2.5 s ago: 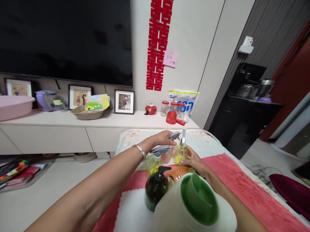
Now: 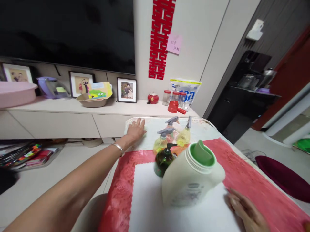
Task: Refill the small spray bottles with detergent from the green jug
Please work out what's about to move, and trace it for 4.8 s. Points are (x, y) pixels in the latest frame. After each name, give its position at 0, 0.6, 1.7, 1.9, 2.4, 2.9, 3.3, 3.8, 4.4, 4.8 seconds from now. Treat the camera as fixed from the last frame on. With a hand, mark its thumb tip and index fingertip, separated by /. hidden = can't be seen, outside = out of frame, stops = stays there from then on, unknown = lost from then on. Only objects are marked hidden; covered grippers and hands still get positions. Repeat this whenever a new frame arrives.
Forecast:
left hand: (144, 131)/(145, 121) (127, 220)/(136, 204) outside outside outside outside outside outside outside outside
right hand: (233, 198)/(229, 192) (242, 210)/(234, 193) outside outside outside outside outside outside (214, 180)/(213, 164) (218, 180)/(214, 169)

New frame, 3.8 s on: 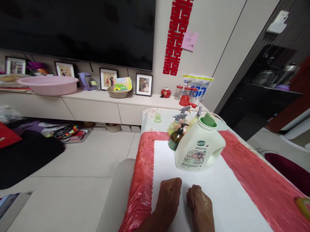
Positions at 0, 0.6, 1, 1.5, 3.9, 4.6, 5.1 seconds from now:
pale green detergent jug: (198, 146) (198, 147) (201, 150) (236, 168) (227, 168) stops
yellow ribbed spray bottle: (190, 137) (190, 137) (190, 137) (190, 137) (184, 158) (190, 168) (192, 169)
grey and green trigger spray head: hidden hidden hidden (206, 139) (186, 134) (200, 146) (200, 145)
left hand: (181, 176)/(176, 198) (179, 173)/(184, 182) (178, 173)/(183, 181) (181, 176)/(183, 179) (188, 169)/(175, 149) (194, 178)/(182, 154) (197, 183)/(187, 156)
right hand: (194, 184)/(194, 203) (216, 149)/(217, 141) (219, 151)/(218, 146) (253, 171)/(258, 170) (224, 197)/(226, 187) (185, 151)/(193, 148) (187, 153)/(190, 145)

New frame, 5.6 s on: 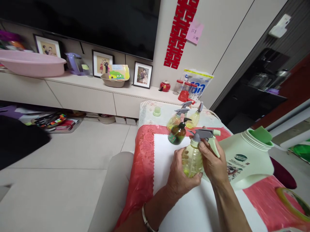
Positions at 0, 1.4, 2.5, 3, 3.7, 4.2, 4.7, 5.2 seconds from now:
pale green detergent jug: (241, 161) (241, 161) (241, 161) (241, 161) (241, 161) (235, 164) (240, 170) (269, 190)
yellow ribbed spray bottle: (192, 160) (193, 161) (171, 146) (172, 147) (189, 158) (185, 156) stops
grey and green trigger spray head: (204, 135) (202, 131) (195, 139) (188, 143) stops
left hand: (198, 174)/(189, 149) (202, 178)/(193, 152) (179, 152)/(163, 140) (181, 151)/(165, 140) (195, 171)/(185, 150) (188, 167)/(181, 148) (186, 164)/(178, 146) (186, 164)/(178, 146)
right hand: (199, 143)/(200, 133) (201, 142)/(199, 135) (189, 142)/(191, 142) (189, 142)/(186, 142) (257, 188)/(264, 180) (248, 170)/(248, 169) (262, 180)/(262, 179) (298, 189)/(286, 175)

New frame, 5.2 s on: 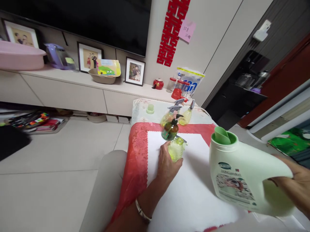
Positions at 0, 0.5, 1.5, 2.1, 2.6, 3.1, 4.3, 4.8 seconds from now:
pale green detergent jug: (247, 175) (244, 171) (231, 162) (232, 161) stops
right hand: (270, 173)/(262, 163) (262, 162)/(253, 152) (249, 153)/(243, 142) (248, 152)/(244, 142) (250, 150)/(244, 141) (251, 150)/(245, 141) (251, 149)/(244, 140) (251, 148)/(245, 138)

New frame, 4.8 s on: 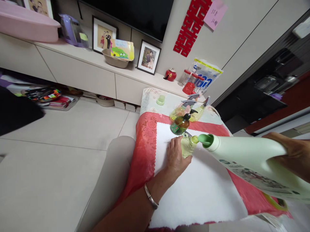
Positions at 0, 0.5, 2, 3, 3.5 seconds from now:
pale green detergent jug: (254, 166) (252, 166) (237, 183) (235, 182) (240, 182)
yellow ribbed spray bottle: (188, 146) (189, 146) (183, 145) stops
right hand: (272, 157)/(264, 145) (269, 157)/(263, 148) (261, 189)/(263, 186) (256, 188)/(256, 185) (260, 191)/(260, 185)

